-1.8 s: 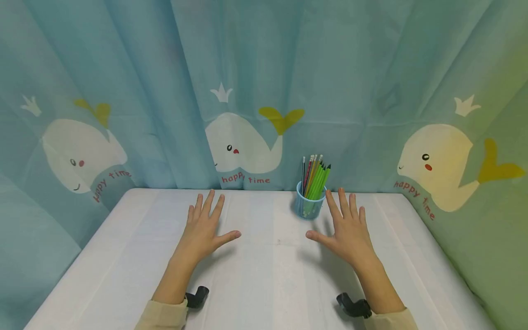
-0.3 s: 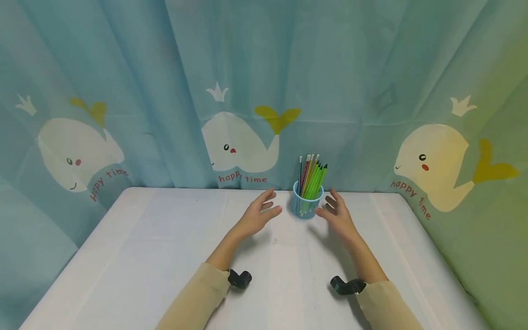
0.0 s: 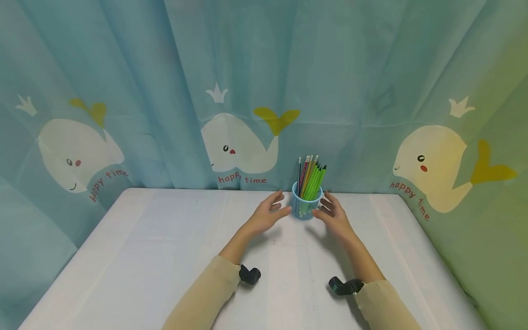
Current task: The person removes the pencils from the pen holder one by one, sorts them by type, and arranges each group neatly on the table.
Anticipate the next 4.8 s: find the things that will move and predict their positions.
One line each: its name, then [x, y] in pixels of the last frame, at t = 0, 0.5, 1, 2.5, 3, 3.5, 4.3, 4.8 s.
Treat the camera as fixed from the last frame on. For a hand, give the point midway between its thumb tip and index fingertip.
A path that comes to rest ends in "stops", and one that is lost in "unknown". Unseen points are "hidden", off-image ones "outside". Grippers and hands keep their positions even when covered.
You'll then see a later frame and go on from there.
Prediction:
blue pen holder: [305, 203] [305, 202] [304, 206] [284, 228] [275, 236] [265, 243] stops
left hand: [286, 199] [300, 202] [296, 207] [269, 232] [260, 237] stops
right hand: [321, 201] [314, 203] [311, 206] [291, 226] [281, 233] [274, 239] [274, 223] [277, 220]

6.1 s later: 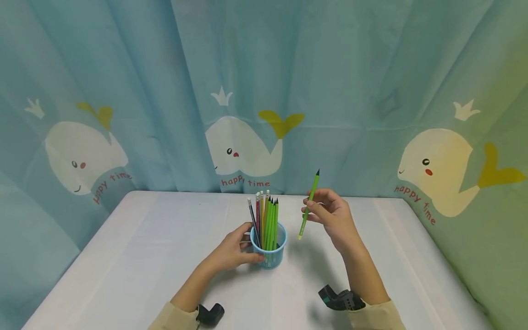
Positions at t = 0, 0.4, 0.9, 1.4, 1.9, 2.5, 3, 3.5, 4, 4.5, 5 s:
green pencil: [309, 204] [308, 209] [308, 212] [305, 217] [299, 226] [298, 236] [297, 240] stops
right hand: [308, 201] [308, 201] [306, 204] [304, 209] [298, 217] [296, 228] [295, 233] [294, 228] [286, 218] [279, 219] [277, 222]

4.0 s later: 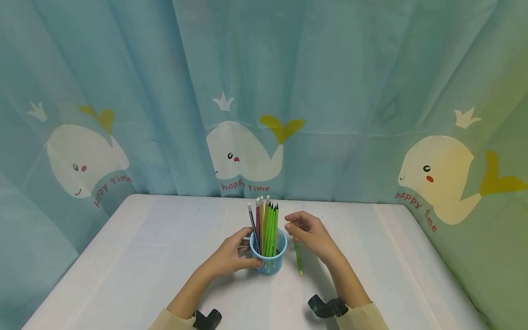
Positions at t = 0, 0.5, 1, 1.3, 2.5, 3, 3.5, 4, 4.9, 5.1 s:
green pencil: hidden hidden [275, 230] [275, 231] [279, 230] [285, 225] [291, 221] [301, 214] [310, 217] [309, 219]
right hand: [286, 224] [279, 224] [277, 227] [276, 229] [278, 225] [284, 219] [291, 214] [302, 208] [308, 208] [306, 211]

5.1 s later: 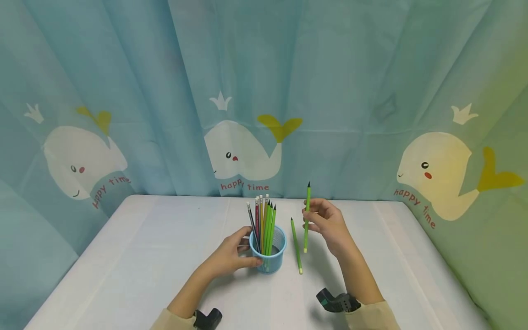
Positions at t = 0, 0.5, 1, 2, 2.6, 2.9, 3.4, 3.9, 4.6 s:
green pencil: [308, 217] [308, 220] [309, 224] [304, 239] [299, 246] stops
right hand: [305, 210] [306, 213] [306, 217] [302, 228] [301, 226] [296, 222] [282, 223] [273, 227] [275, 226]

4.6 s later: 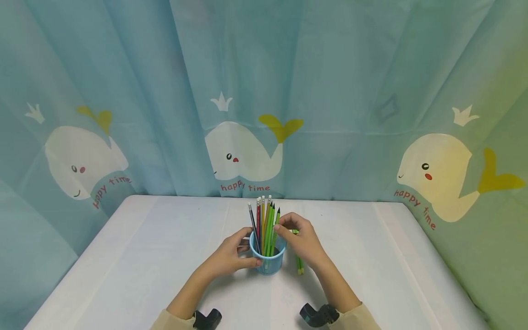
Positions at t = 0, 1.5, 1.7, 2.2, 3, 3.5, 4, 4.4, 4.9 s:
green pencil: [276, 232] [303, 218] [304, 222] [309, 226] [311, 240] [307, 251] stops
right hand: [276, 227] [306, 205] [306, 205] [308, 210] [307, 223] [306, 226] [298, 223] [287, 223] [280, 221]

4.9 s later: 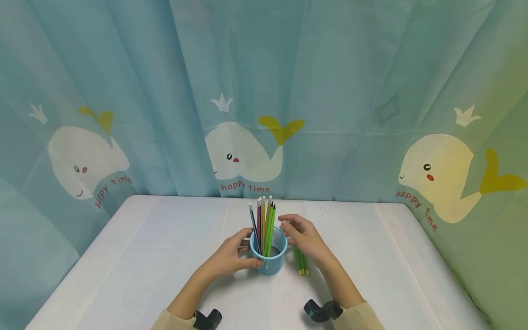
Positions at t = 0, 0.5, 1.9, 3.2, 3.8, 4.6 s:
green pencil: hidden [272, 231] [277, 232] [296, 219] [306, 214] [314, 219]
right hand: [280, 221] [274, 222] [276, 228] [297, 211] [308, 206] [315, 207]

